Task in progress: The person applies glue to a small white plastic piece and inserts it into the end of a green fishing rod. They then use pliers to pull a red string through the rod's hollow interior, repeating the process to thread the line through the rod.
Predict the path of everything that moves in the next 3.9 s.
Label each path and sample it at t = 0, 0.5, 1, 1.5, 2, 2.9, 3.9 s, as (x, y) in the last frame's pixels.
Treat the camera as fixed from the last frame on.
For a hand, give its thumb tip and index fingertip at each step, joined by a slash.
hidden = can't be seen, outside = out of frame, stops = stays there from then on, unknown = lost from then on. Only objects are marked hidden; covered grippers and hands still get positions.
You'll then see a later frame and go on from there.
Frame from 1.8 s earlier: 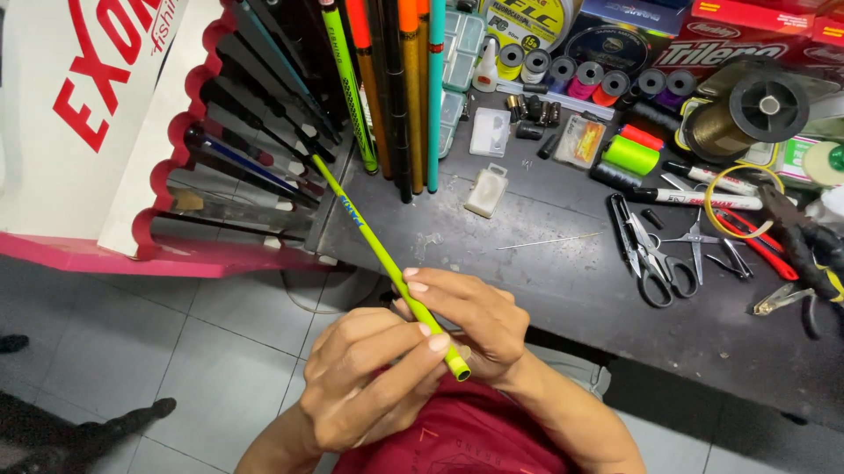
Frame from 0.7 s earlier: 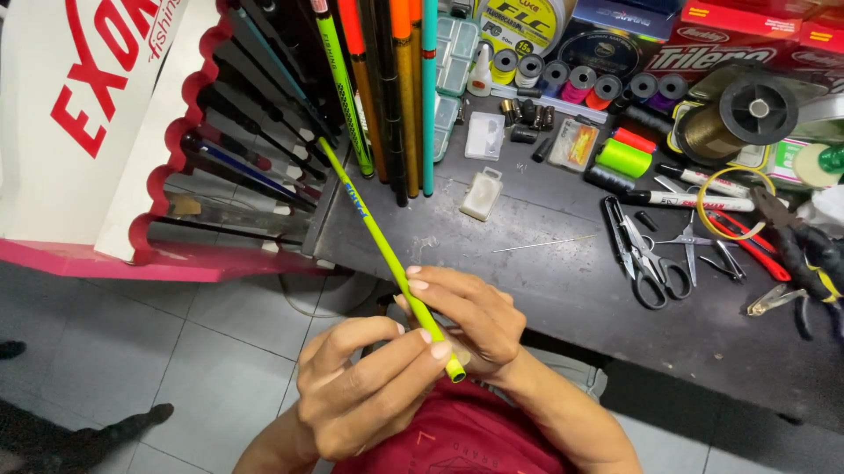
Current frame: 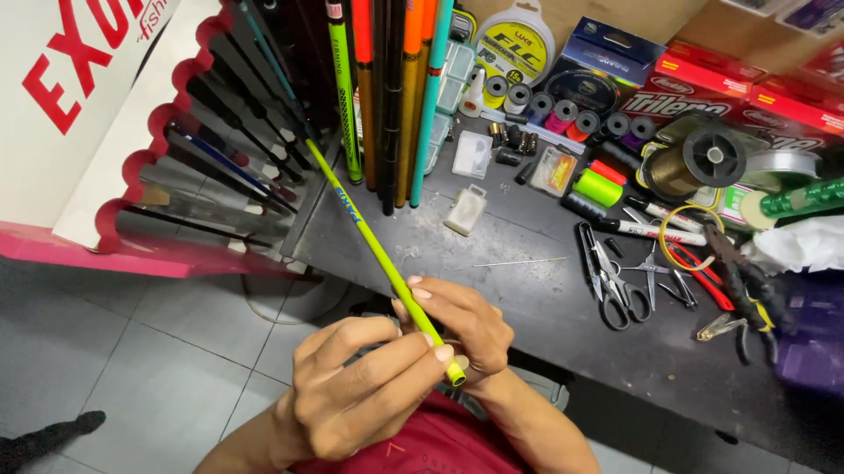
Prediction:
lime green fishing rod section: (373, 245) (374, 244) (378, 244) (376, 245) (374, 243) (375, 242) (408, 249)
left hand: (420, 372)/(444, 352) (427, 373)/(448, 353) (441, 366)/(450, 353) (421, 374)/(445, 354) (431, 359)/(439, 345) (429, 341)/(437, 331) (517, 359)/(516, 336)
right hand: (399, 306)/(418, 296) (402, 302)/(423, 296) (403, 305)/(424, 297) (401, 304)/(422, 298) (397, 299)/(418, 290) (395, 292)/(415, 278) (430, 284)/(457, 275)

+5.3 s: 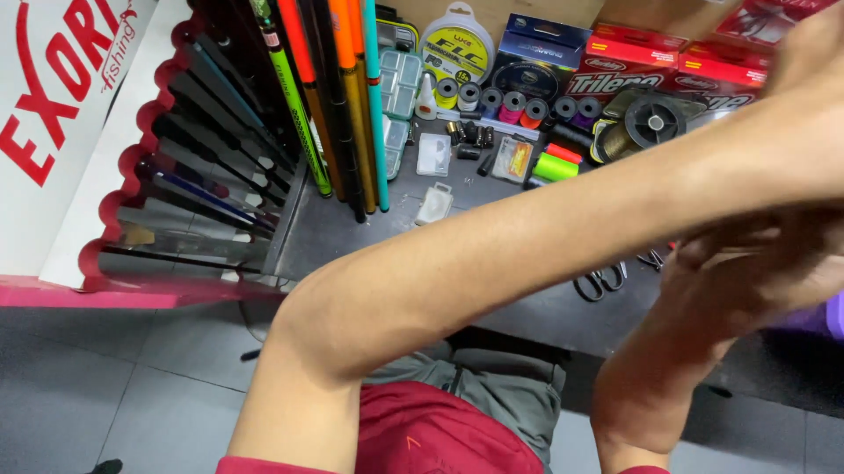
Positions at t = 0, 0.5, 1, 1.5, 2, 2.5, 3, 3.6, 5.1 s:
lime green fishing rod section: hidden (436, 311) (387, 298) (390, 285) (389, 275) (389, 272) (387, 275) stops
silver nail clipper: (653, 259) (653, 259) (653, 259) (648, 242) (512, 196) (493, 174) (491, 175) (491, 175) (459, 160)
right hand: (829, 229)/(792, 205) (518, 221)/(520, 222) (650, 246)/(648, 240) (640, 252)/(644, 253) (512, 182)/(531, 153) (490, 174)/(506, 156) (486, 175)/(504, 158) (487, 171)/(500, 156) (452, 155)/(467, 145)

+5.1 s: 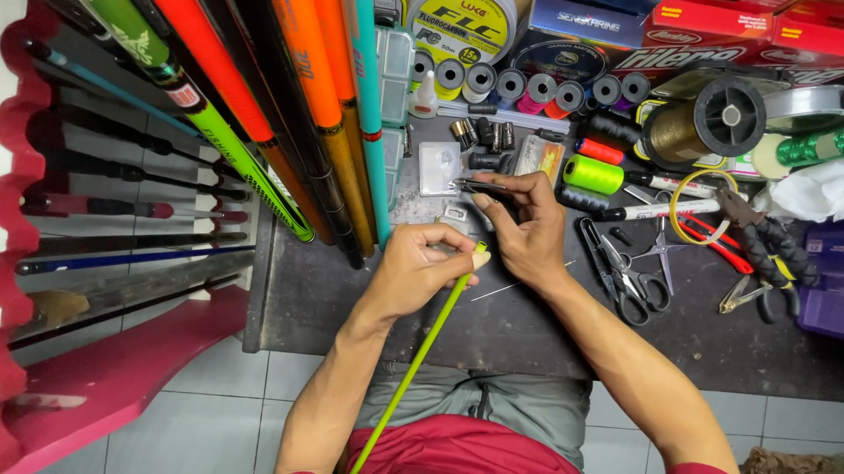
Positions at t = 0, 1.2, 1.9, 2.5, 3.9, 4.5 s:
lime green fishing rod section: (410, 375) (450, 365) (459, 362) stops
silver nail clipper: (480, 187) (621, 268) (622, 280) (597, 279) stops
left hand: (475, 261)/(476, 252) (542, 269)/(539, 253) (550, 263)/(553, 250) (551, 276)/(554, 243) (555, 262)/(558, 243) (555, 262)/(558, 244)
right hand: (478, 196)/(498, 181) (620, 290)/(665, 288) (623, 302)/(672, 304) (597, 300)/(640, 300) stops

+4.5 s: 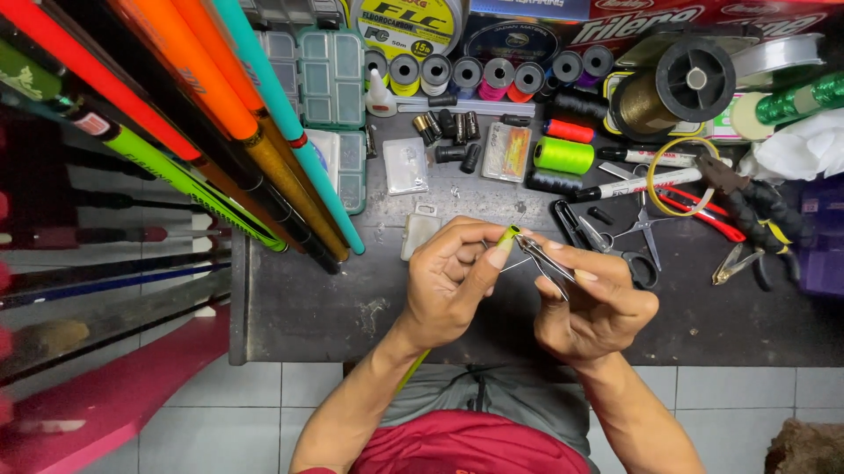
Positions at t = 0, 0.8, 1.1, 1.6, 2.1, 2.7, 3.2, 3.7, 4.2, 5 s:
lime green fishing rod section: (419, 359) (420, 360) (420, 360) (419, 360) (420, 367) (426, 387) (446, 457) outside outside outside
silver nail clipper: (546, 261) (545, 259) (559, 258) (553, 260) (653, 271) (656, 295) (661, 302) stops
left hand: (503, 249)/(507, 229) (501, 249)/(506, 229) (501, 249)/(506, 229) (501, 250)/(505, 231) (501, 253)/(505, 239) (516, 271)/(510, 247) (606, 377)/(608, 345) outside outside outside
right hand: (542, 283)/(587, 279) (543, 282)/(588, 275) (553, 285)/(604, 278) (544, 285)/(597, 279) (663, 260)/(687, 245) (671, 275)/(681, 281) (463, 407)/(454, 448) outside outside (772, 469)/(734, 439)

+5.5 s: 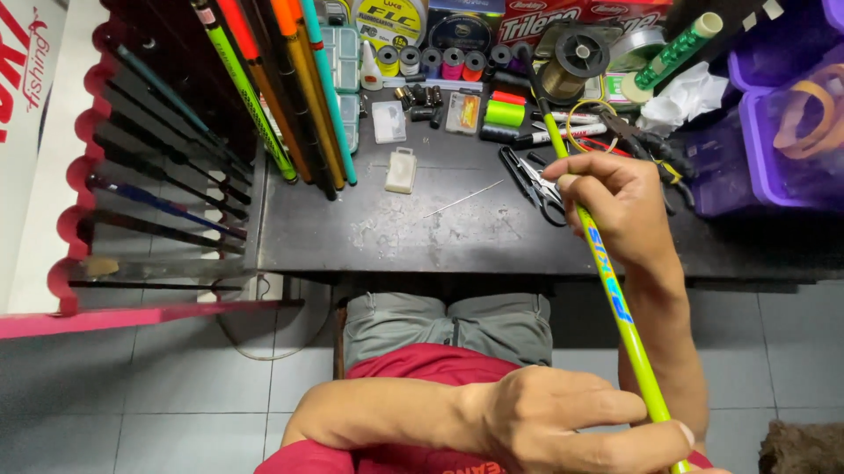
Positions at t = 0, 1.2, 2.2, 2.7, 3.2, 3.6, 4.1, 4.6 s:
lime green fishing rod section: (615, 292) (644, 361) (634, 367) (639, 370) (638, 363) (637, 361) (657, 373) outside
left hand: (657, 448)/(678, 436) outside outside outside outside outside outside outside
right hand: (568, 184)/(547, 182) (583, 147)/(572, 131) (577, 151)/(565, 141) (580, 153)/(569, 141) (587, 151)/(574, 139) (582, 152)/(572, 137) (543, 159)/(546, 136) outside/(806, 118)

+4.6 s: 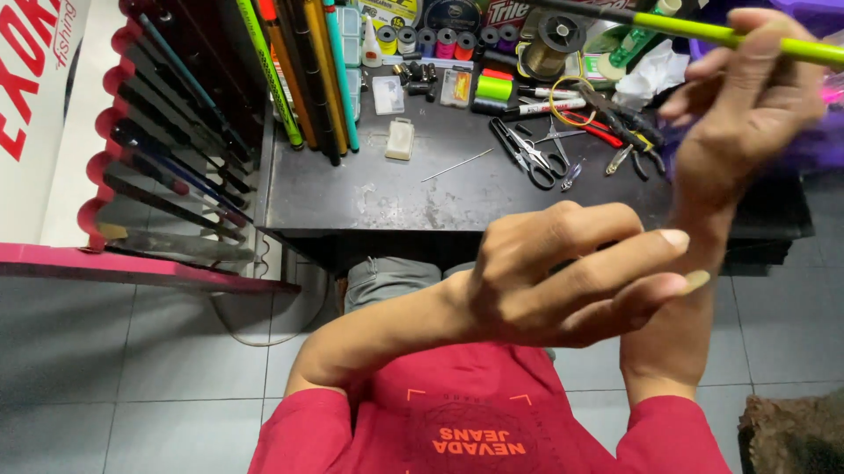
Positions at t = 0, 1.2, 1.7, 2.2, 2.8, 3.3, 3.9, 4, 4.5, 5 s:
lime green fishing rod section: (798, 49) (421, 155) (410, 178) (406, 175) (410, 148) (414, 134) stops
silver nail clipper: (571, 176) (571, 176) (577, 162) (594, 168) (497, 107) (495, 97) (493, 100) (491, 102) (495, 96) (510, 87)
left hand: (683, 288)/(678, 254) (471, 51)/(482, 55) (456, 111)/(457, 107) (453, 116)/(455, 115) (453, 84)/(458, 77) (456, 70)/(460, 61) (456, 71)/(460, 63) (456, 72)/(461, 64) (456, 72)/(460, 64) (454, 63)/(461, 64)
right hand: (769, 34)/(731, 30) (390, 258)/(393, 266) (567, 134)/(578, 132) (578, 131)/(583, 138) (482, 69)/(501, 54) (482, 60)/(501, 46) (479, 61)/(499, 52) (473, 61)/(495, 51) (486, 56)/(503, 49) (495, 42)/(516, 44)

